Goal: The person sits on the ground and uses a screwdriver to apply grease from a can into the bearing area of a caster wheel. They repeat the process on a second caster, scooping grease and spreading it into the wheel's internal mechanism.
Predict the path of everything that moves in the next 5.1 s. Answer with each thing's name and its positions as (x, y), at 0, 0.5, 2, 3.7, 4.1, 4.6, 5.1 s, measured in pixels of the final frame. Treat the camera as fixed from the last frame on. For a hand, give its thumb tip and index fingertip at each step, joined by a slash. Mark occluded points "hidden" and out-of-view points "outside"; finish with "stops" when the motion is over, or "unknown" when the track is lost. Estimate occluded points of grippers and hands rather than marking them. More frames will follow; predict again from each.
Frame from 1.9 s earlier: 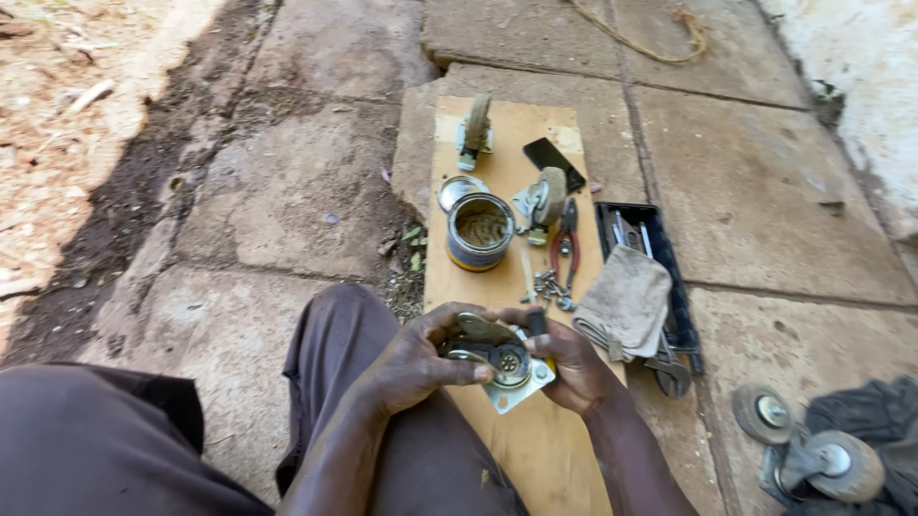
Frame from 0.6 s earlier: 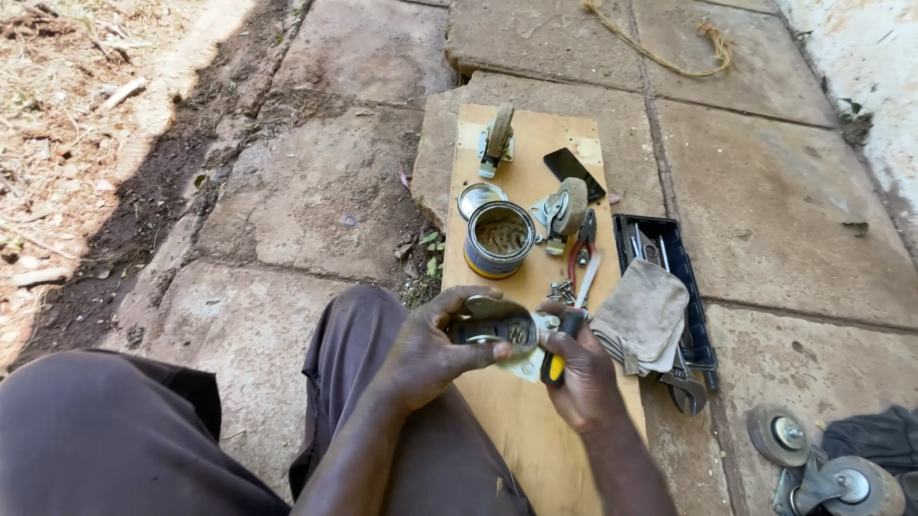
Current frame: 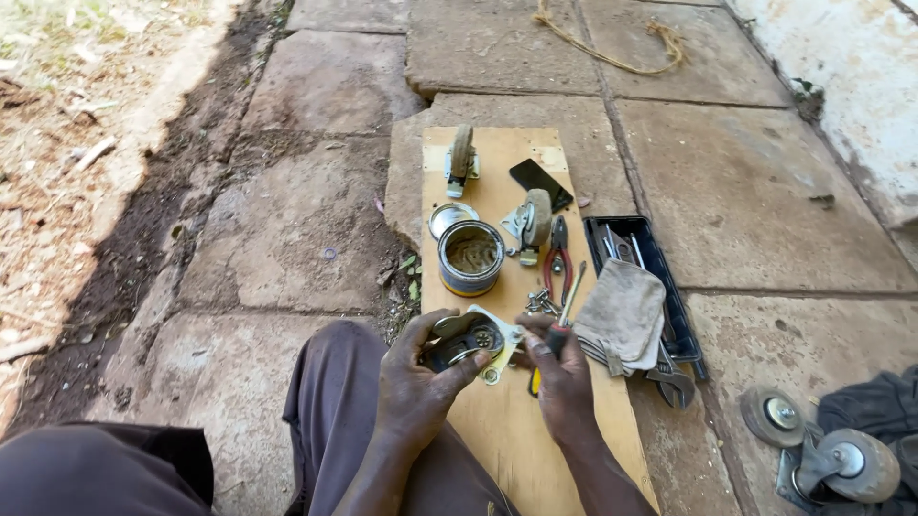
metal caster bracket without wheel: (472, 343) (466, 320) (471, 68) (506, 127) stops
swivel caster with beige wheel: (531, 224) (531, 224) (531, 224) (531, 224) (539, 212) (562, 277) (427, 342)
yellow and black screwdriver: (558, 334) (573, 347) (576, 369) (569, 357) (566, 355) (581, 331) (513, 337)
left hand: (488, 356)/(460, 318) (475, 334)/(446, 294) (483, 67)/(456, 51) (575, 186)/(522, 182) (554, 199)/(537, 198) (575, 276)/(574, 233) (384, 333)/(370, 274)
right hand: (530, 338)/(528, 321) (561, 351)/(567, 337) (573, 357)/(578, 358) (573, 360)/(570, 365) (560, 353)/(563, 364) (571, 336)/(564, 342) (490, 344)/(471, 319)

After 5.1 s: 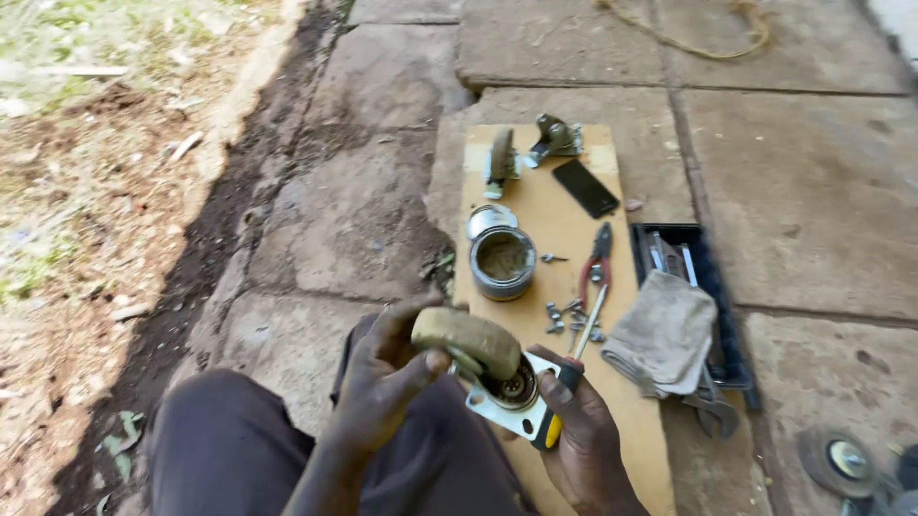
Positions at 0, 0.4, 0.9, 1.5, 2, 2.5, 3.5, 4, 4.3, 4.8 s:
swivel caster with beige wheel: (485, 365) (448, 341) (438, 339) (546, 350) (551, 354) (452, 369) (475, 364) (472, 362) (476, 361) (482, 364)
yellow and black screwdriver: (569, 374) (523, 371) (514, 372) (561, 402) (548, 405) (544, 383) (613, 274) (600, 263) (585, 267) (577, 264)
left hand: (441, 359)/(436, 301) (387, 332)/(466, 319) (389, 329)/(456, 321) (479, 399)/(466, 326) (467, 403)/(451, 326) (402, 352)/(448, 337) (419, 321)/(476, 338) (419, 321)/(478, 333) (422, 323)/(485, 332) (428, 327)/(487, 336)
right hand: (545, 378)/(530, 349) (493, 370)/(487, 343) (480, 371)/(482, 343) (542, 360)/(539, 337) (531, 362)/(531, 339) (521, 386)/(510, 369) (629, 265)/(648, 260) (596, 261)/(613, 255) (579, 271)/(599, 255) (571, 269)/(589, 254)

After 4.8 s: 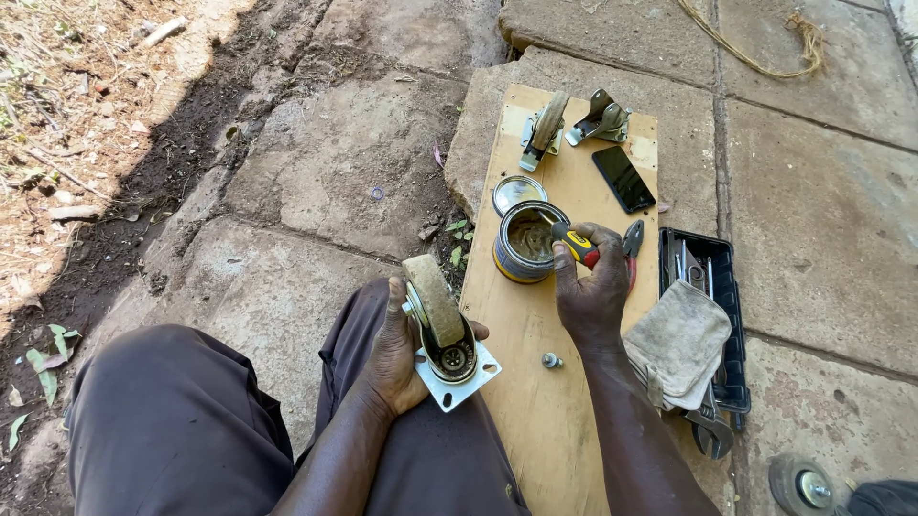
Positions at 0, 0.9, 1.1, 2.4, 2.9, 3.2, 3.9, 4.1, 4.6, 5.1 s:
yellow and black screwdriver: (568, 236) (566, 236) (579, 234) (585, 238) (581, 229) (587, 252) (608, 314) (617, 310) (567, 303) (547, 299)
open tin can of grease: (531, 241) (531, 241) (531, 241) (531, 241) (534, 240) (537, 257) (515, 298) stops
right hand: (560, 242)/(583, 227) (559, 232)/(579, 221) (584, 231)/(598, 225) (587, 226)/(607, 226) (578, 209)/(569, 197) (590, 231)/(573, 229) (619, 298)/(605, 307) (642, 302)/(620, 303) (541, 298)/(575, 295) (527, 295)/(555, 288)

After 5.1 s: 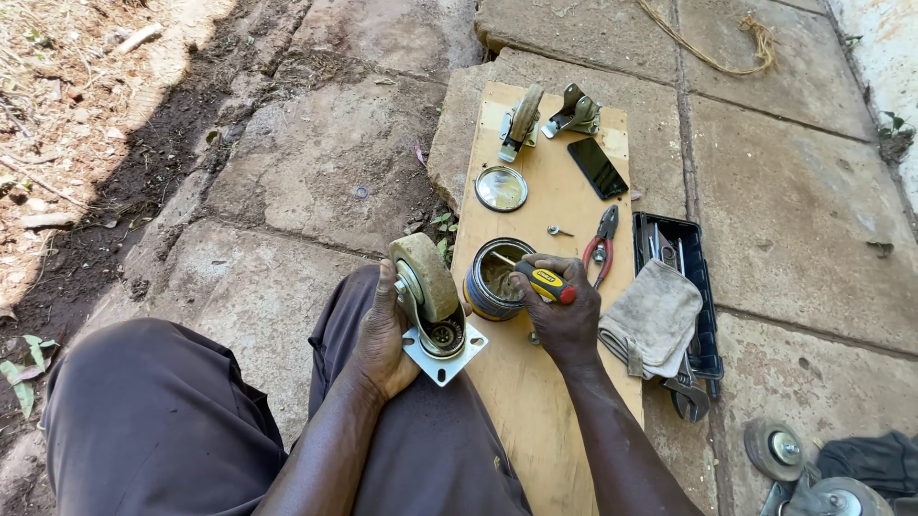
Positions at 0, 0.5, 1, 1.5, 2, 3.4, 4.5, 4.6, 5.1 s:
swivel caster with beige wheel: (433, 305) (434, 303) (430, 304) (415, 317) (411, 322) (411, 320) (424, 325) stops
yellow and black screwdriver: (532, 275) (558, 265) (597, 296) (548, 378) (505, 399) (516, 390) (528, 364) (525, 368) (530, 379)
left hand: (389, 256)/(446, 274) (386, 262)/(445, 279) (380, 265)/(447, 280) (360, 271)/(430, 287) (360, 277)/(427, 289) (359, 275)/(430, 288) (377, 277)/(439, 293) stops
right hand: (513, 273)/(539, 265) (540, 259)/(561, 259) (618, 285)/(603, 294) (542, 390)/(571, 366) (490, 420)/(517, 387) (506, 403)/(529, 385) (526, 363)/(544, 351) (523, 370)/(542, 356) (516, 371)/(540, 364)

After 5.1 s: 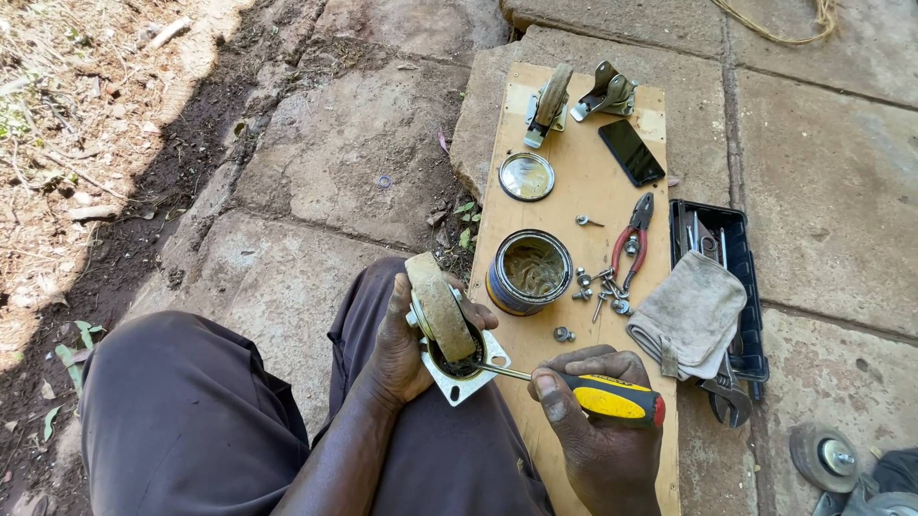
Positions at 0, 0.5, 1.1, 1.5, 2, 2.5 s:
yellow and black screwdriver: (556, 384) (552, 375) (554, 387) (559, 415) (546, 405) (598, 379)
left hand: (399, 279)/(462, 288) (402, 276)/(465, 288) (398, 284)/(464, 291) (397, 283)/(466, 291) (396, 281)/(465, 290) (411, 269)/(490, 321)
right hand: (542, 376)/(568, 369) (551, 360)/(556, 367) (555, 382)/(569, 377) (546, 428)/(570, 415) (535, 420)/(551, 403) (598, 376)/(610, 369)

